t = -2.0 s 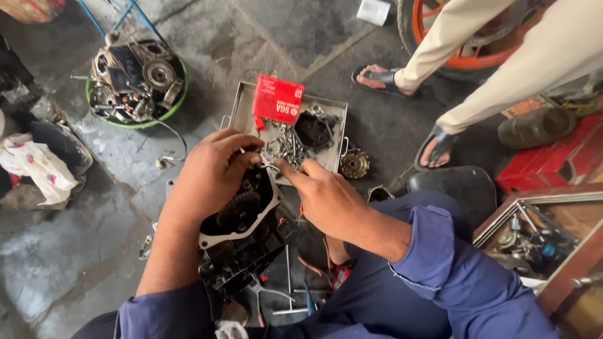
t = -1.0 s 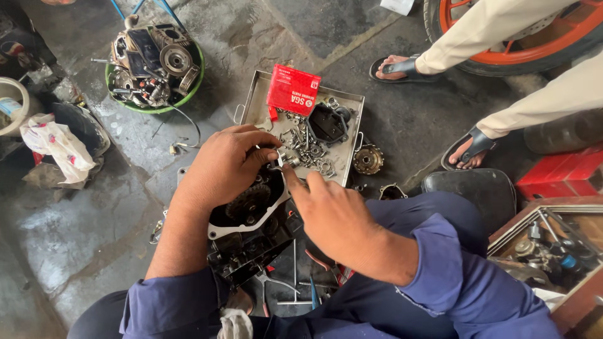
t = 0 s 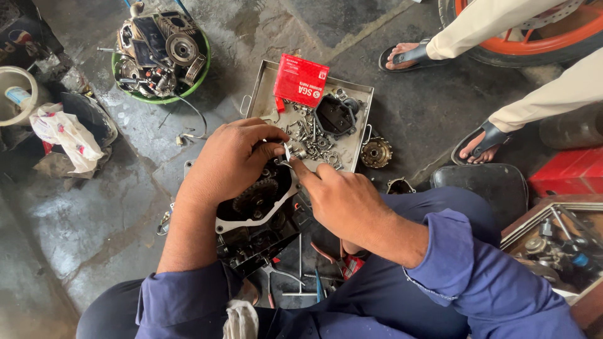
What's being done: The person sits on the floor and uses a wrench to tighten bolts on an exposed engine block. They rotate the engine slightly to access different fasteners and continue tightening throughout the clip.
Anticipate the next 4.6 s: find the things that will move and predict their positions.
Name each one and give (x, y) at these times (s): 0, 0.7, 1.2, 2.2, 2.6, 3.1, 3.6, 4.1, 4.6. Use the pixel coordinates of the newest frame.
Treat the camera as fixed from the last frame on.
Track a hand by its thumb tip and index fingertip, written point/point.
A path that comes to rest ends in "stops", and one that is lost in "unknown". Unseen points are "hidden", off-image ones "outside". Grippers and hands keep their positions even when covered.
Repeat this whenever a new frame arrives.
left hand: (281, 150)/(283, 138) (276, 152)/(280, 138) (274, 157)/(280, 143) (279, 162)/(282, 145) (281, 163)/(282, 146) (282, 162)/(279, 146) (282, 164)/(282, 148) (282, 163)/(285, 147) (290, 162)/(282, 144)
right hand: (312, 190)/(295, 160) (304, 171)/(282, 156) (297, 173)/(276, 157) (303, 175)/(279, 159) (307, 176)/(282, 163) (309, 165)/(279, 158) (313, 191)/(288, 163) (314, 187)/(283, 165) (306, 167)/(275, 156)

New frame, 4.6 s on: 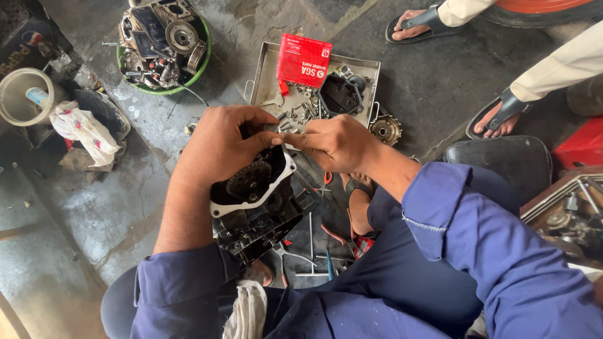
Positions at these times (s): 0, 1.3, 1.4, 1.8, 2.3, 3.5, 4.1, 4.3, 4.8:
silver combination wrench: hidden hidden hidden (301, 169) (319, 162) (289, 144) stops
left hand: (281, 139)/(273, 121) (282, 141)/(267, 125) (283, 142)/(268, 126) (285, 148)/(268, 131) (301, 140)/(292, 123) (279, 127)/(277, 115) (274, 128)/(283, 116) stops
right hand: (300, 145)/(263, 134) (312, 167)/(287, 145) (312, 167)/(287, 145) (308, 173)/(295, 159) (321, 165)/(308, 148) (313, 154)/(307, 143) stops

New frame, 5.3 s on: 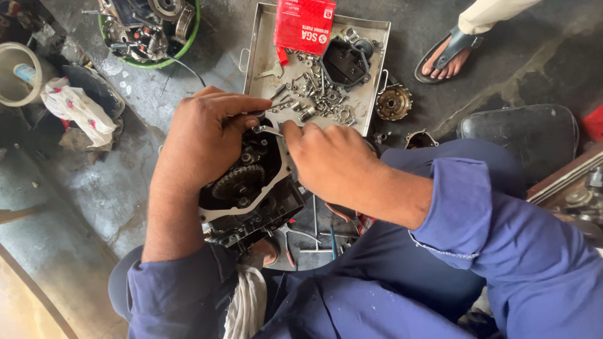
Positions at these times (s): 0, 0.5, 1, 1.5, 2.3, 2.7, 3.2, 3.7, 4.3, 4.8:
silver combination wrench: (276, 133) (278, 127) (273, 126) (268, 126) (268, 122) (268, 125) (266, 122) (259, 130) hidden hidden
small round-headed metal adjusting tool: hidden hidden hidden hidden (243, 111) (242, 110) (243, 112) (243, 113) (251, 113) (257, 113)
left hand: (254, 117)/(264, 101) (256, 119)/(265, 100) (251, 118)/(264, 101) (246, 115)/(258, 95) (251, 117)/(251, 101) (248, 118)/(245, 100) (252, 120)/(244, 101) (254, 123)/(238, 107) (256, 125)/(247, 105) (263, 125)/(256, 105)
right hand: (303, 149)/(300, 135) (298, 139)/(297, 130) (298, 160)/(285, 124) (299, 139)/(277, 118) (276, 113)/(259, 110) (287, 119)/(263, 110) (273, 113)/(259, 111) (283, 140)/(264, 119) (291, 155)/(262, 120) (301, 155)/(273, 127)

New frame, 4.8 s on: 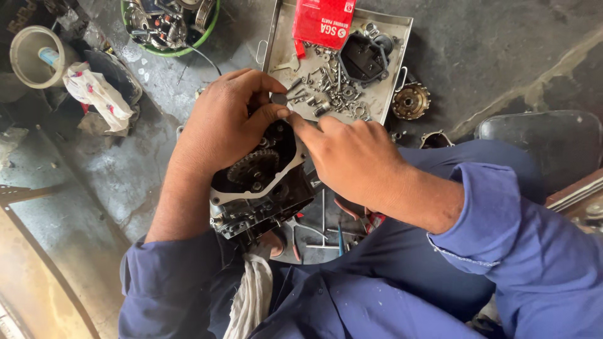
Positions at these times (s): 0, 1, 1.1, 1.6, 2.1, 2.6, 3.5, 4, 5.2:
silver combination wrench: hidden (301, 107) (300, 108) (294, 103) (294, 105) (295, 104) (289, 94) (301, 73) (284, 122)
small round-headed metal adjusting tool: (278, 99) (244, 62) (240, 62) (221, 62) (236, 65) (237, 67) (233, 67) (236, 69) (256, 91)
left hand: (283, 112)/(277, 91) (252, 67)/(235, 47) (256, 62)/(238, 42) (238, 59)/(215, 45) (248, 72)/(231, 55) (249, 74)/(235, 58) (247, 73)/(230, 59) (250, 78)/(238, 60) (262, 100)/(257, 81)
right hand: (319, 144)/(292, 114) (287, 130)/(284, 116) (285, 126)/(281, 115) (280, 122)/(279, 113) (279, 122)/(278, 115) (280, 124)/(279, 116) (268, 110)/(265, 102) (297, 102)/(292, 64) (308, 124)/(277, 113)

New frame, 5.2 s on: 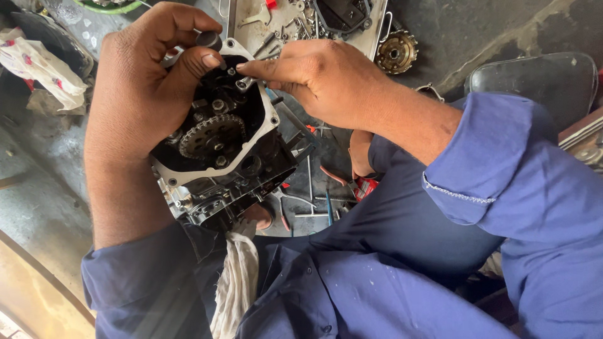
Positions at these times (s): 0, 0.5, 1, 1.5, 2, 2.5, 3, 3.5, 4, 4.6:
silver combination wrench: (253, 82) (250, 84) (250, 83) (251, 86) (251, 95) (248, 88) (244, 76) (247, 74) (243, 78) (248, 75)
small round-headed metal adjusting tool: (207, 40) (232, 53) (230, 47) (205, 29) (205, 37) (225, 55) (227, 47) (228, 42) stops
left hand: (218, 53)/(207, 26) (234, 69)/(233, 42) (236, 56)/(231, 28) (218, 43)/(203, 17) (216, 50)/(204, 24) (237, 68)/(229, 42) (237, 61)/(229, 33) (238, 55)/(227, 27) stops
right hand: (282, 83)/(242, 70) (293, 83)/(243, 76) (284, 83)/(243, 75) (284, 85)/(248, 75) (290, 102)/(250, 86) (260, 96)/(246, 81) (254, 82)/(241, 70) (262, 80)/(249, 62) (286, 120)/(262, 62) (280, 112)/(255, 68)

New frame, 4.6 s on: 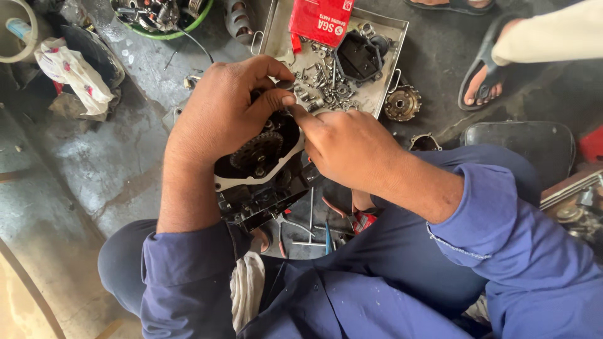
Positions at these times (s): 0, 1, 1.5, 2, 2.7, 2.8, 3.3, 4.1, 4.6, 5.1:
silver combination wrench: (289, 111) (288, 112) hidden hidden hidden hidden hidden (299, 146) (314, 170) (334, 135)
small round-headed metal adjusting tool: (284, 85) (284, 89) (284, 93) (282, 91) (282, 91) (281, 91) (281, 91) (282, 102) (284, 101) (278, 87)
left hand: (291, 95)/(286, 75) (291, 102)/(285, 80) (293, 108)/(276, 85) (290, 104)/(276, 86) (290, 103)/(277, 86) (289, 103)/(277, 85) (288, 102)/(277, 85) (288, 113)/(281, 93) (288, 111)/(283, 93) (286, 98)/(278, 77)
right hand: (311, 144)/(296, 106) (317, 122)/(283, 101) (313, 125)/(287, 106) (312, 123)/(283, 104) (310, 119)/(290, 108) (308, 117)/(287, 107) (318, 138)/(293, 111) (300, 155)/(285, 129) (305, 150)/(287, 132) (310, 114)/(289, 105)

